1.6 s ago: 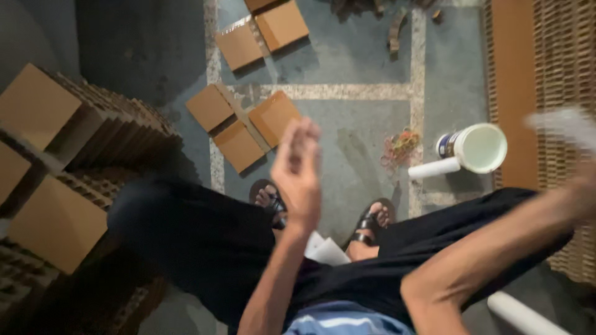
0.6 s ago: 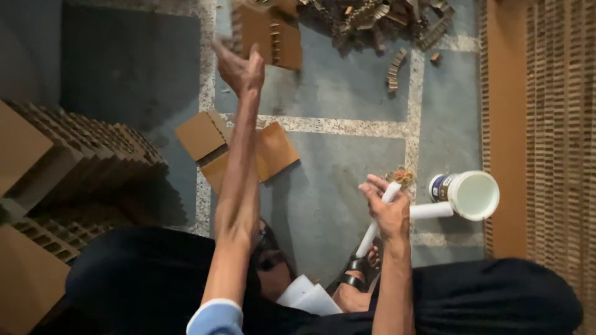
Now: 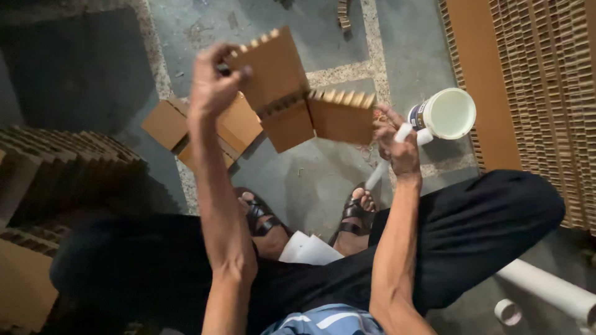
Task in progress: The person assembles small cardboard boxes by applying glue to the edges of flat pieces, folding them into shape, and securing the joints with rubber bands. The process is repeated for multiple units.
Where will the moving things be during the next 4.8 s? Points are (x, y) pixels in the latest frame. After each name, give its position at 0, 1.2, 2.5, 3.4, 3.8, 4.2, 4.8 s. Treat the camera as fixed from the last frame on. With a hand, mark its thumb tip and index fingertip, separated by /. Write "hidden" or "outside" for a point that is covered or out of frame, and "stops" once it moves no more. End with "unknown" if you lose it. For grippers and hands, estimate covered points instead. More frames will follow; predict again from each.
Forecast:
three-panel honeycomb cardboard piece: (300, 98) (293, 124) (295, 137) (308, 142) (308, 145) stops
thin white foam strip: (389, 156) (354, 146) (340, 156) (326, 196) stops
thin rubber band: hidden hidden hidden hidden hidden (338, 120) (324, 128)
left hand: (253, 71)/(247, 52) (269, 111)/(263, 98) (302, 130)/(307, 113) (311, 125)/(313, 114) (313, 131)/(313, 118) (313, 131)/(311, 115) (319, 126)/(312, 118)
right hand: (382, 132)/(381, 111) (323, 136)/(338, 128) (316, 145)/(323, 133) (349, 141)/(349, 145) (350, 126)/(351, 129) (340, 119)/(337, 120) (325, 127)/(322, 128)

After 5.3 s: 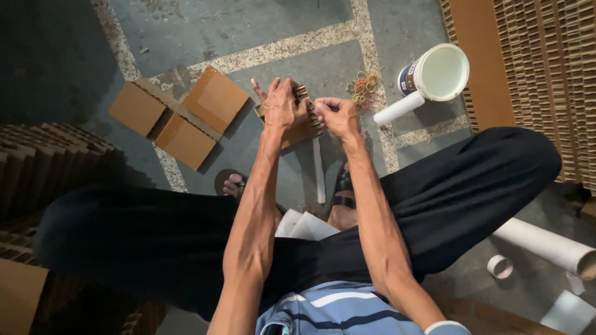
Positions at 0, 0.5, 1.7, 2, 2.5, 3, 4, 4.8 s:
three-panel honeycomb cardboard piece: (294, 121) (295, 121) (293, 119) (290, 119) (282, 121) (284, 110) (307, 142) (315, 172)
thin rubber band: (313, 105) (311, 100) (297, 96) (287, 101) (267, 118) (291, 115) (317, 127) (326, 137)
left hand: (307, 100)/(294, 89) (306, 101)/(293, 89) (301, 108)/(289, 82) (275, 99)/(267, 87) (243, 118)/(240, 117) (283, 114)/(280, 121) (308, 150)/(269, 95) (304, 195)/(267, 100)
right hand: (316, 105)/(314, 104) (320, 92)/(320, 72) (301, 102)/(300, 83) (297, 111)/(300, 86) (287, 122)/(297, 87) (294, 113)/(317, 72) (329, 128)/(330, 115) (339, 152)/(340, 126)

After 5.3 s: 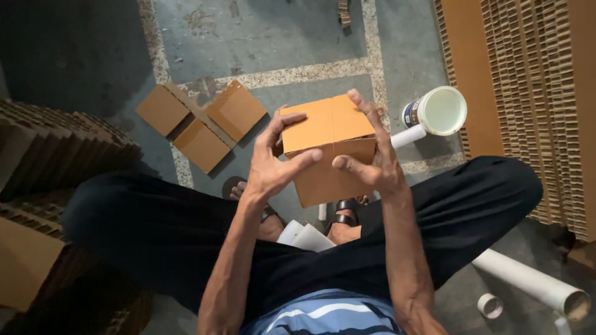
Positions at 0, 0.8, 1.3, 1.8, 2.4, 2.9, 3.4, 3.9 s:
three-panel honeycomb cardboard piece: (328, 149) (326, 156) (321, 154) (324, 150) (323, 149) (331, 162) (330, 163) (335, 161)
thin rubber band: (342, 135) (329, 140) (324, 137) (330, 137) (328, 138) (332, 153) (334, 154) (338, 154)
left hand: (321, 158)/(304, 119) (313, 149)/(301, 127) (305, 146)/(295, 126) (311, 150)/(298, 127) (311, 152)/(299, 128) (311, 160)/(309, 137) (313, 160)/(311, 139) (305, 161)/(313, 137)
right hand: (334, 165)/(354, 95) (346, 140)/(343, 113) (377, 142)/(367, 101) (345, 147)/(341, 137) (348, 144)/(348, 131) (348, 174)/(362, 111) (357, 159)/(358, 117) (367, 155)/(365, 113)

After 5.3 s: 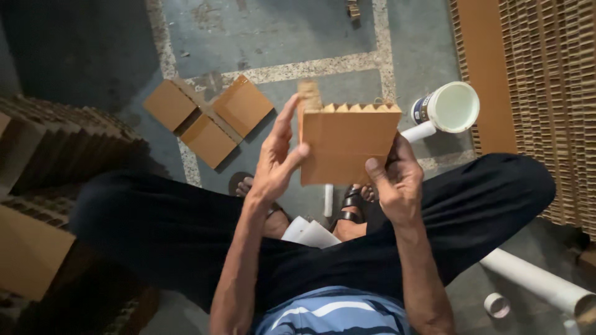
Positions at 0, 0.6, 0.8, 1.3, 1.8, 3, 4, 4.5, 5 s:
three-panel honeycomb cardboard piece: (345, 138) (349, 132) (364, 122) (368, 111) (375, 106) (369, 106) (367, 109) hidden hidden
three-panel honeycomb cardboard piece: (209, 117) (209, 117) (209, 117) (209, 117) (209, 117) (209, 117) (209, 117) (209, 117) (195, 108)
thin rubber band: (343, 155) (340, 153) (355, 146) (359, 129) (363, 128) hidden hidden hidden hidden
left hand: (309, 145)/(294, 99) (315, 110)/(323, 89) (322, 132)/(320, 94) (330, 110)/(324, 84) (337, 109)/(332, 88) (337, 107)/(335, 97) (315, 166)/(329, 112) (226, 112)/(190, 113) (208, 136)/(189, 149)
right hand: (370, 157)/(378, 126) (371, 157)/(387, 128) (387, 148)/(399, 121) (385, 134)/(393, 109) (392, 132)/(398, 110) (389, 134)/(395, 111) (392, 134)/(396, 111) (395, 123)/(396, 95) (261, 97)/(269, 71)

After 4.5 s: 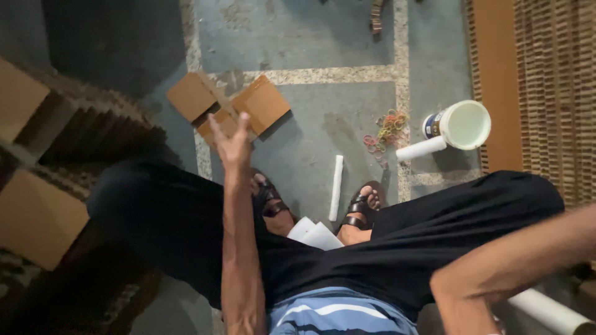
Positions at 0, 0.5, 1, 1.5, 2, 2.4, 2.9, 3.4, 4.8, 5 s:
three-panel honeycomb cardboard piece: (228, 107) (210, 106) (260, 82) (273, 83) (276, 82) (278, 84) (286, 87) (294, 92) (306, 119) (305, 119)
thin rubber band: hidden hidden hidden hidden hidden hidden hidden hidden (356, 143) (353, 119)
left hand: (246, 115)/(211, 113) (222, 137)/(202, 148) (292, 139)/(273, 129) (300, 135)/(252, 112) (277, 98)/(256, 67) (279, 94)/(276, 83) (290, 107)/(297, 89) (297, 111)/(302, 93) (309, 114)/(303, 94) (309, 114)/(306, 97)
right hand: (412, 139)/(414, 112) (278, 104)/(289, 79) (306, 103)/(319, 93) (310, 116)/(321, 106) (308, 117)/(317, 106) (307, 119)/(316, 107) (307, 125)/(317, 107) (309, 121)/(318, 108) (363, 138)/(364, 139) (353, 119)/(352, 120)

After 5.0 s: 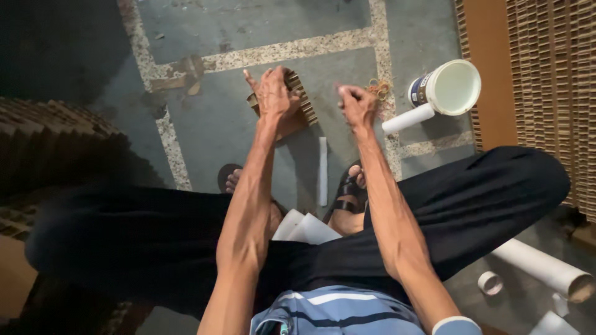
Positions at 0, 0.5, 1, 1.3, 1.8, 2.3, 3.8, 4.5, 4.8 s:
thin rubber band: (340, 92) (301, 89) (299, 88) (301, 86) (306, 92) (319, 85) (272, 108) (284, 118) hidden
left hand: (290, 91)/(284, 71) (292, 87)/(285, 73) (300, 85)/(286, 73) (296, 83)/(286, 76) (295, 85)/(285, 74) (301, 92)/(283, 73) (253, 100)/(242, 89) (215, 106)/(209, 108) (267, 100)/(265, 115)
right hand: (341, 93)/(339, 93) (305, 83)/(302, 83) (303, 83)/(301, 84) (303, 83)/(302, 83) (326, 86)/(316, 83) (313, 93)/(322, 68) (287, 106)/(286, 70) (285, 107)/(283, 72) (279, 103)/(296, 52)

